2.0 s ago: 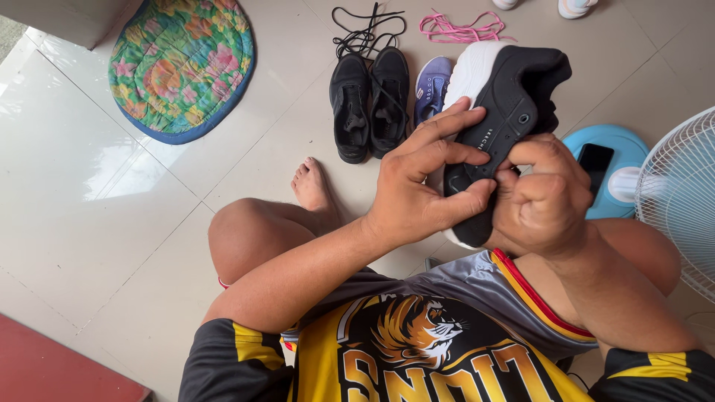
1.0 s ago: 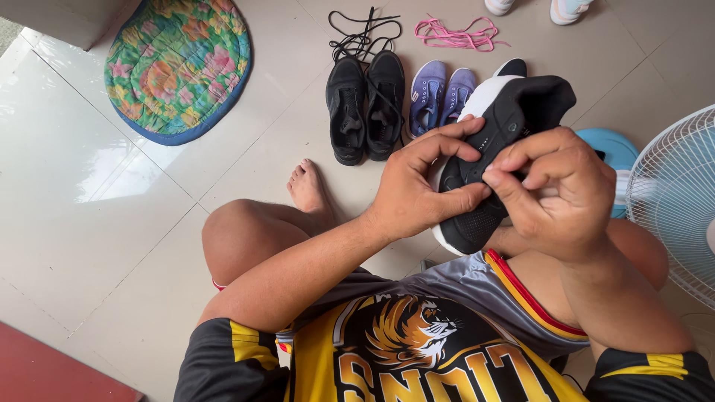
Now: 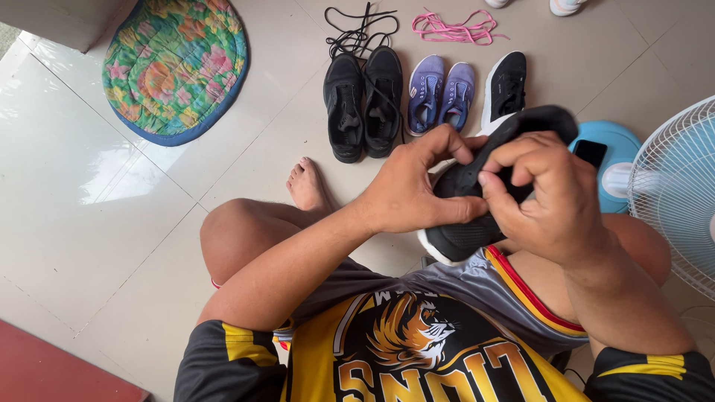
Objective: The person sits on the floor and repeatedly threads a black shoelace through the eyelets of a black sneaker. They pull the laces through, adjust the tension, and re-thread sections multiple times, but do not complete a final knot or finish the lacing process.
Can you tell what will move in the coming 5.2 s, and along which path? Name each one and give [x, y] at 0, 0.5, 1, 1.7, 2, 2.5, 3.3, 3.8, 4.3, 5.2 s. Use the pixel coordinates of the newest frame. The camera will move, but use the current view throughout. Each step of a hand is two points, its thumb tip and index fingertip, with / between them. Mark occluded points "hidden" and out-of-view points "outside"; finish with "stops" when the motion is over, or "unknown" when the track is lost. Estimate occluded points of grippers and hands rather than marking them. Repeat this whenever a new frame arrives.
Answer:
black sneaker with white sole: [483, 176] [475, 190] [475, 194] [475, 191] [476, 189] [476, 189] [472, 184] [473, 178] [472, 171] [486, 160]
black shoelace: hidden [483, 201] [483, 209] [481, 202] [481, 198] [477, 196] [475, 194] [466, 193] [460, 198] [480, 194]
left hand: [476, 211]/[461, 166] [449, 179]/[452, 164] [462, 188]/[454, 180] [451, 177]/[453, 176] [452, 175]/[452, 177] [455, 172]/[459, 175] [455, 172]/[460, 174] [450, 169]/[451, 174] [446, 177]/[448, 170] [463, 180]/[467, 173]
right hand: [480, 172]/[520, 170] [475, 164]/[518, 171] [471, 169]/[509, 168] [478, 167]/[514, 167] [477, 164]/[512, 160] [477, 164]/[472, 152] [477, 169]/[481, 160] [466, 172]/[476, 168] [464, 180]/[466, 175] [477, 169]/[499, 156]

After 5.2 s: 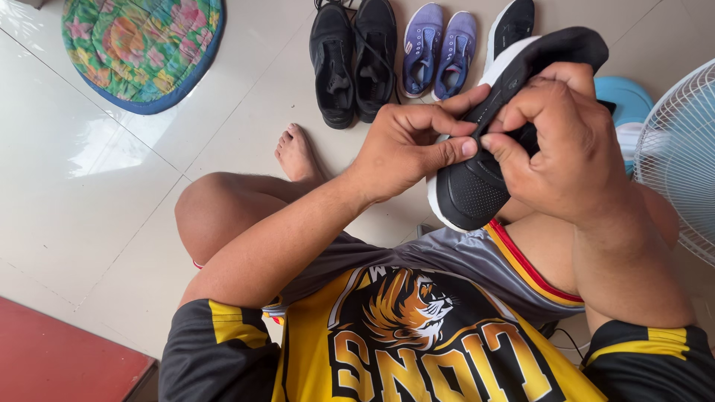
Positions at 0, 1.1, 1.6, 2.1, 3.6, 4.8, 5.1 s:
black sneaker with white sole: [495, 123] [488, 136] [485, 131] [487, 133] [489, 84] [505, 89] [498, 87]
black shoelace: [487, 162] [489, 165] [477, 161] [475, 164] hidden hidden [480, 142]
left hand: [468, 147]/[472, 139] [448, 138]/[434, 142] [456, 142]/[455, 138] [449, 143]/[461, 135] [469, 138]/[460, 120] [470, 145]/[473, 126] [463, 134]/[468, 118]
right hand: [485, 134]/[511, 118] [497, 124]/[516, 120] [482, 138]/[500, 130] [482, 136]/[507, 134] [489, 118]/[540, 136] [494, 126]/[543, 119] [485, 118]/[535, 114]

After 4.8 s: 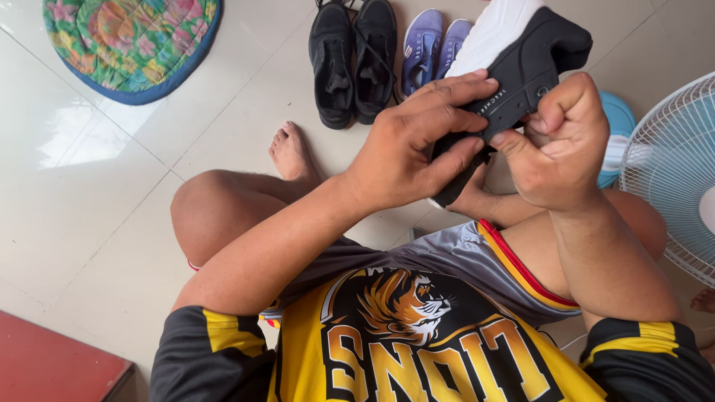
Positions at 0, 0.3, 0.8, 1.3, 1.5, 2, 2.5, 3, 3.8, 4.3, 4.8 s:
black sneaker with white sole: [508, 95] [501, 93] [493, 96] [492, 105] [491, 106] [492, 109] [499, 115] [500, 118] [497, 122] [497, 137] [490, 157]
black shoelace: hidden [481, 146] [475, 151] [475, 157] [474, 157] [478, 158] [484, 165] [479, 129] [479, 129] [481, 139] [472, 153]
left hand: [473, 148]/[476, 130] [466, 138]/[472, 122] [464, 139]/[461, 128] [463, 146]/[456, 135] [459, 153]/[454, 138] [459, 156]/[460, 140] [465, 164]/[469, 146] [467, 162]/[467, 146] [465, 168]/[463, 152] [461, 174]/[463, 156] [459, 169]/[459, 156]
right hand: [496, 130]/[544, 125] [486, 122]/[535, 119] [482, 134]/[519, 123] [482, 141]/[518, 126] [476, 140]/[513, 128] [482, 140]/[504, 138] [489, 148]/[520, 141] [493, 153]/[528, 142] [485, 154]/[513, 152] [506, 152]/[510, 138] [512, 140]/[509, 135]

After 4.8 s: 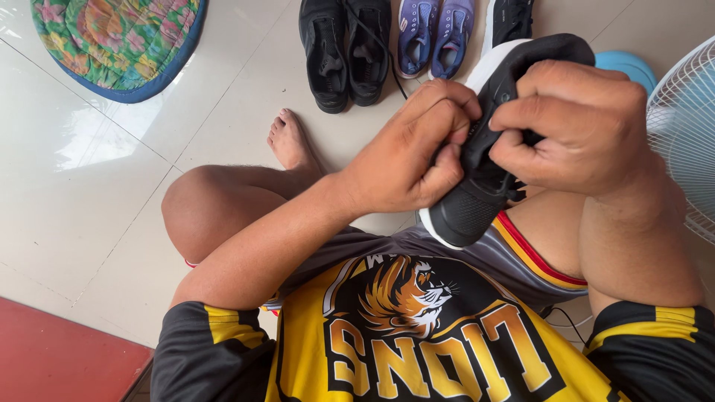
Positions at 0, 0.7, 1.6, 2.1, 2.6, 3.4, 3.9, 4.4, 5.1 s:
black sneaker with white sole: [486, 140] [482, 148] [469, 144] [454, 146] [468, 113] [471, 41] outside [521, 2] [567, 2]
black shoelace: [467, 136] [467, 144] [453, 135] [433, 120] [296, 48] [565, 36] [469, 105] [495, 35] [453, 23]
left hand: [454, 153]/[452, 140] [457, 156]/[454, 142] [446, 144]/[442, 130] [410, 88]/[415, 91] outside [447, 72]/[433, 10] [442, 24]/outside [457, 72]/[446, 21] [361, 44]/[354, 65]
right hand: [510, 120]/[506, 114] [503, 120]/[497, 114] [481, 134]/[483, 123] [475, 130]/[475, 120] [498, 89]/[494, 86] [651, 9]/[648, 35] [484, 73]/[466, 57] [557, 51]/[535, 47] [604, 20]/[580, 15]

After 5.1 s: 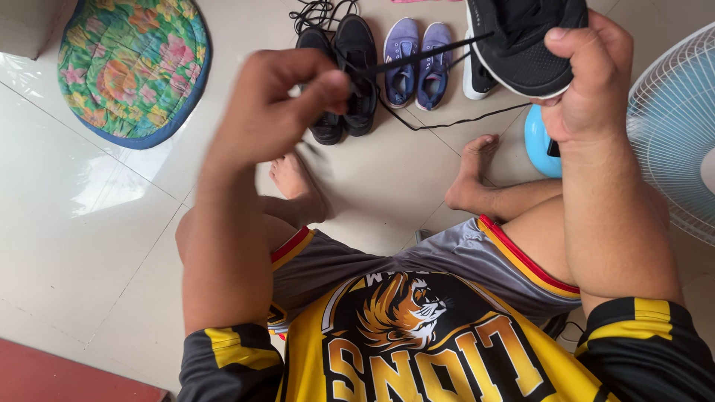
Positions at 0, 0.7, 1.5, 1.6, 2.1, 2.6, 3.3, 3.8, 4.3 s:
black sneaker with white sole: [525, 28] [560, 28] [456, 44] [446, 48] [431, 79] [431, 77] [425, 97] [429, 126] [435, 142]
black shoelace: [419, 57] [317, 54] [400, 98] [412, 93] [431, 83] [433, 80] [424, 94] [415, 128] [423, 139]
left hand: [340, 81]/[337, 100] [88, 97]/[112, 116] [331, 76]/[333, 58] [384, 86]/[382, 85] [409, 98]/[412, 86] [424, 89]/[421, 83] [404, 112]/[410, 101] [408, 112]/[408, 101] [414, 131]/[419, 120]
right hand: [560, 41]/[539, 38] [609, 9]/[601, 33] [497, 65]/[491, 69] [485, 71]/[479, 74] [470, 100]/[463, 100] [471, 97]/[458, 96] [471, 103]/[457, 100] [472, 117]/[453, 123] [486, 118]/[462, 129]

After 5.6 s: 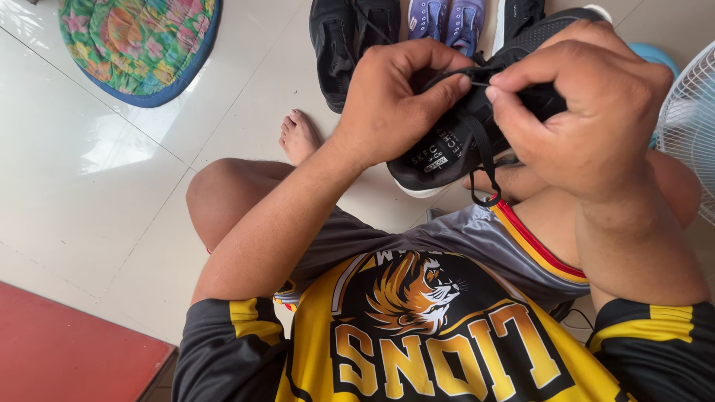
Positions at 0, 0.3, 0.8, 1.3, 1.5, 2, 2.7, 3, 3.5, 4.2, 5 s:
black sneaker with white sole: [486, 112] [479, 107] [489, 79] [494, 79] [496, 79] [504, 78] [493, 95] [498, 92] [517, 56] [530, 36] [531, 34]
black shoelace: [478, 106] [474, 102] [478, 93] [478, 89] [481, 85] [490, 85] [486, 89] [491, 88] [501, 62] stops
left hand: [463, 82]/[464, 71] [461, 87]/[466, 71] [466, 86]/[467, 63] [463, 81]/[465, 62] [469, 86]/[471, 67] [476, 94]/[480, 74] [470, 92]/[476, 74] [479, 99]/[482, 77] [473, 133]/[504, 100] [481, 152]/[507, 116] [479, 149]/[510, 118]
right hand: [506, 83]/[516, 84] [511, 82]/[539, 95] [508, 88]/[509, 86] [507, 93]/[512, 92] [504, 91]/[508, 90] [509, 87]/[511, 91] [508, 93]/[508, 95] [508, 93]/[511, 96] [508, 97]/[521, 103] [513, 111]/[525, 106] [528, 97]/[526, 93]

